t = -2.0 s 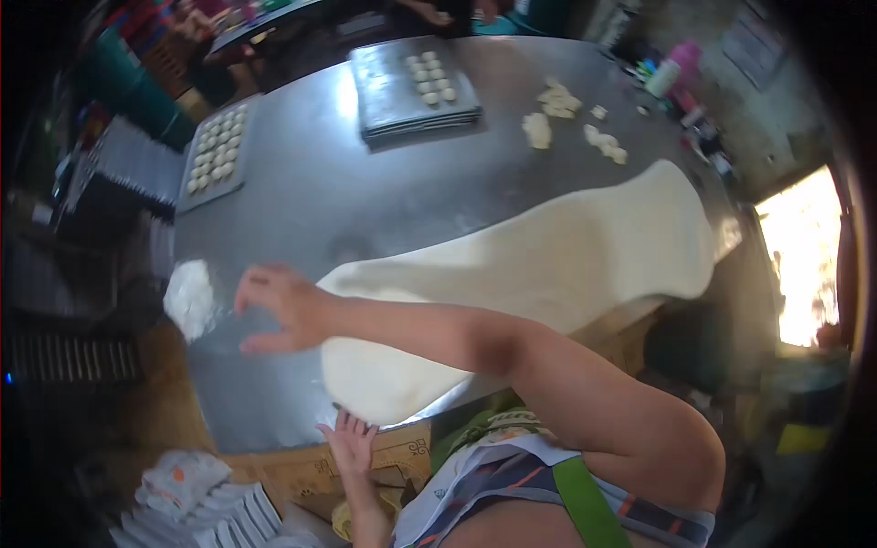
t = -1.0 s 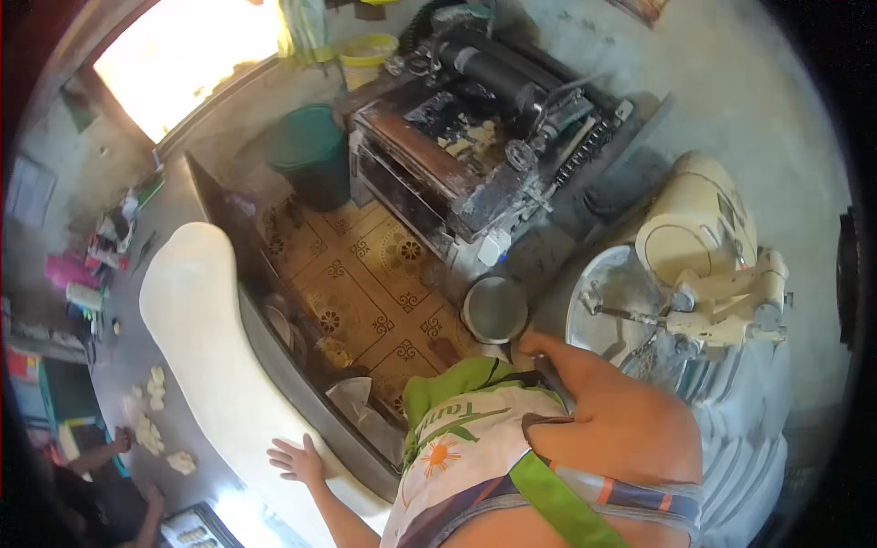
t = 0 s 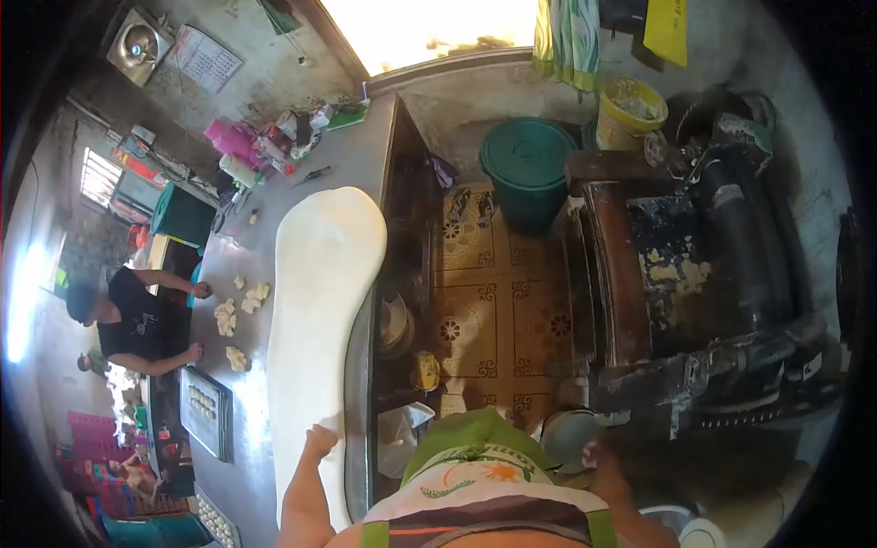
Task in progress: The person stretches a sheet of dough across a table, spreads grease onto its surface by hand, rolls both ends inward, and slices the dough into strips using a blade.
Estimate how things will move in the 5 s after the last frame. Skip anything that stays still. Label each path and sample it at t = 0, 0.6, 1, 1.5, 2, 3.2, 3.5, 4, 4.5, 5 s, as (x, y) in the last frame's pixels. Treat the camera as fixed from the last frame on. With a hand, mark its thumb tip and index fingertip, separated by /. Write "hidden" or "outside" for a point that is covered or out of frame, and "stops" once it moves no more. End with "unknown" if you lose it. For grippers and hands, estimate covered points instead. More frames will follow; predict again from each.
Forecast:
large dough sheet: (310, 363) (310, 363) (310, 363) (319, 300) (304, 284) (368, 355) stops
bunch of dough pieces: (255, 297) (255, 297) (255, 297) (255, 297) (255, 297) (257, 301) (266, 344) (222, 358) stops
small round dough lump: (254, 218) (254, 218) (254, 218) (254, 218) (254, 218) (254, 218) (254, 218) (254, 218) (238, 214) (220, 210)
left hand: (329, 442)/(322, 433) (315, 380)/(294, 384) (315, 381)/(294, 384) (354, 210)/(340, 210) (321, 154)/(316, 157) (310, 355)/(296, 379) (309, 354)/(293, 378) (311, 356)/(293, 379) (325, 349)/(309, 376) (331, 352)/(311, 378)
right hand: (581, 453)/(576, 455) (561, 343)/(565, 348) (416, 199)/(420, 199) (299, 205)/(295, 195) (268, 198)/(265, 194) (253, 306)/(245, 288) (252, 348)/(243, 340) (238, 290)/(243, 281) (245, 235)/(241, 227) (283, 249)/(284, 249)

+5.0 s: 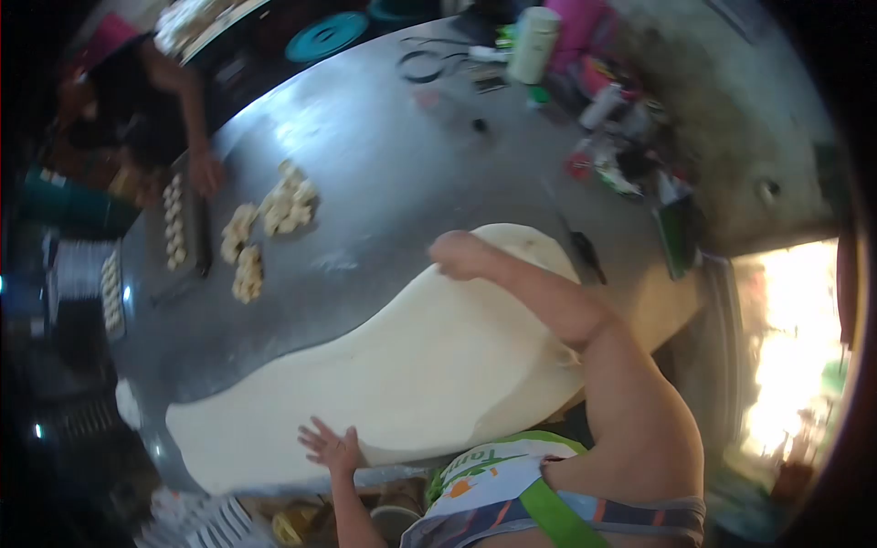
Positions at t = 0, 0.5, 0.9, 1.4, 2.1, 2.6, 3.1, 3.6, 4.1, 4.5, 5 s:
glass bottle of red drink: (586, 158) (586, 158) (586, 158) (591, 152) (559, 222) outside hidden hidden hidden (570, 127) (574, 124)
small round dough lump: (446, 102) (429, 73) (375, 104) (341, 127) stops
right hand: (444, 270)/(444, 265) (469, 62)/(456, 78) (355, 98)/(373, 87) (568, 159)/(604, 161) (543, 232)/(568, 204) outside unknown

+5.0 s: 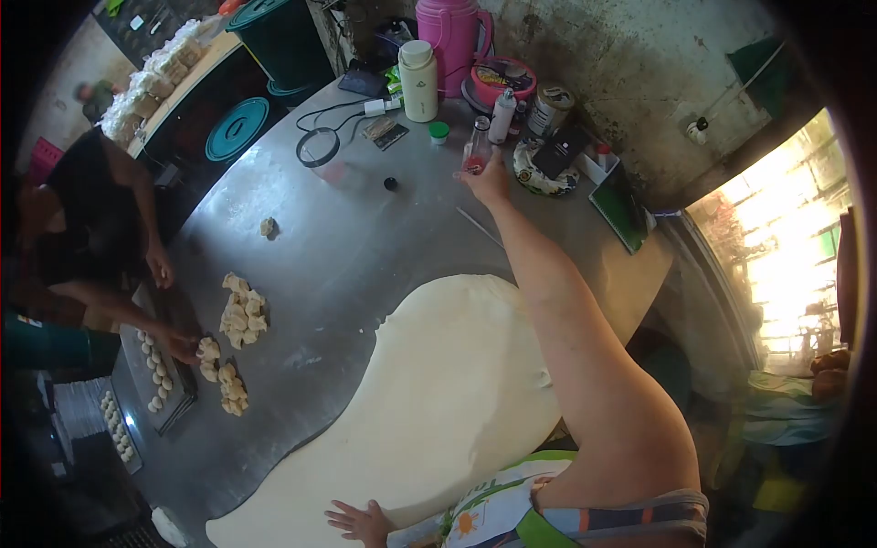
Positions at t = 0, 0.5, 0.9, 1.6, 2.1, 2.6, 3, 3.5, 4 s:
glass bottle of red drink: (476, 151) (471, 170) stops
clear plastic bag: hidden hidden hidden hidden hidden (179, 535) (176, 529) (162, 527) outside
left hand: (373, 504)/(332, 503) (376, 501)/(336, 503) outside outside outside outside outside outside outside
right hand: (459, 171)/(489, 150) (444, 416)/(440, 372) (424, 424)/(429, 382) (384, 458)/(392, 434) outside (187, 543)/(177, 535) (186, 537)/(174, 533) (163, 532)/(152, 523) outside

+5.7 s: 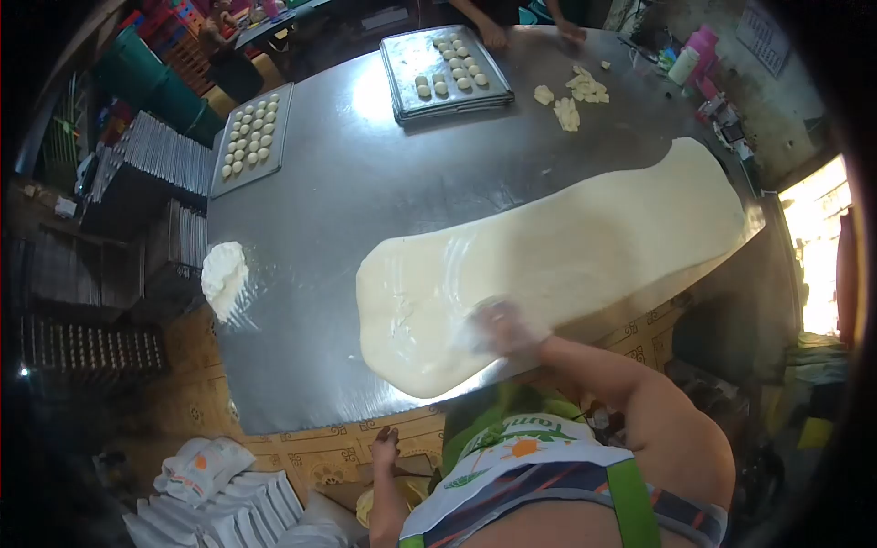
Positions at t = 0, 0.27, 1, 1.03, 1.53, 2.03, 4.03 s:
clear plastic bag: (499, 329) (529, 247) (649, 260) (655, 248) (681, 261) (697, 247) (715, 245)
left hand: (397, 430)/(390, 429) (402, 428)/(395, 427) (517, 401)/(500, 405) (518, 402)/(501, 406) (507, 385)/(499, 379) (518, 388)/(512, 386) (564, 389)/(559, 376)
right hand: (484, 331)/(477, 312) (525, 244)/(520, 235) (648, 259)/(634, 248) (652, 241)/(642, 234) (691, 251)/(688, 249) (709, 239)/(694, 223) (708, 232)/(713, 223)

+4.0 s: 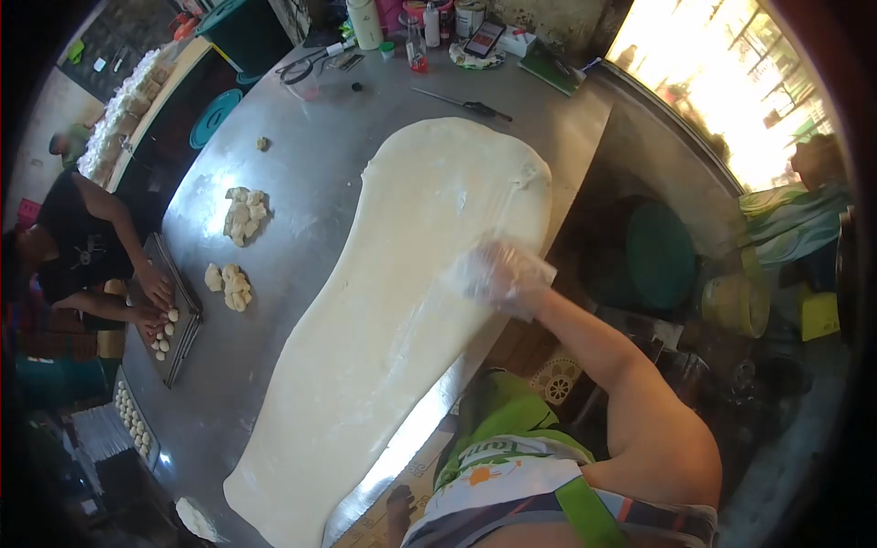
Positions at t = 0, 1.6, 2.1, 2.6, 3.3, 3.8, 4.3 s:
clear plastic bag: (500, 274) (314, 390) (341, 325) (304, 224) (385, 298) (238, 507) (260, 531)
left hand: (416, 501)/(409, 489) (439, 510)/(440, 506) (373, 532)/(385, 521) (351, 519)/(365, 511) (358, 514)/(373, 509) outside outside
right hand: (476, 267)/(482, 241) (322, 364)/(306, 353) (339, 322)/(332, 319) (293, 246)/(294, 233) (377, 316)/(363, 289) (256, 518)/(240, 508) (275, 538)/(257, 525)

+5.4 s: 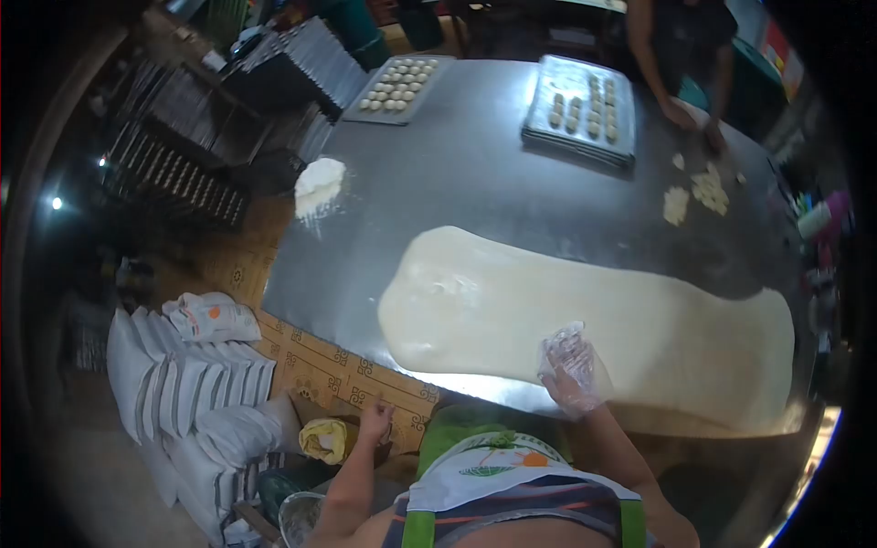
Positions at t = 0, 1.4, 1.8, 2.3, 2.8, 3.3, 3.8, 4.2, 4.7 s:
large dough sheet: (589, 326) (589, 326) (599, 335) (606, 337) (617, 344) (632, 352) (643, 350) (646, 345) (677, 351)
clear plastic bag: (573, 366) (317, 189) hidden hidden hidden hidden hidden hidden hidden
left hand: (390, 407)/(377, 394) (304, 292)/(298, 287) (398, 318)/(394, 307) (417, 341)/(400, 320) (450, 362)/(448, 330) (476, 358)/(480, 343) (598, 374)/(588, 347) (629, 360)/(620, 351) (713, 337)/(705, 305)
right hand: (549, 374)/(555, 344) (367, 250)/(377, 246) (393, 277)/(411, 272) (397, 272)/(408, 254) (443, 266)/(466, 267) (491, 262)/(514, 262) (589, 292)/(603, 288) (631, 337)/(640, 320) (737, 425)/(733, 431)

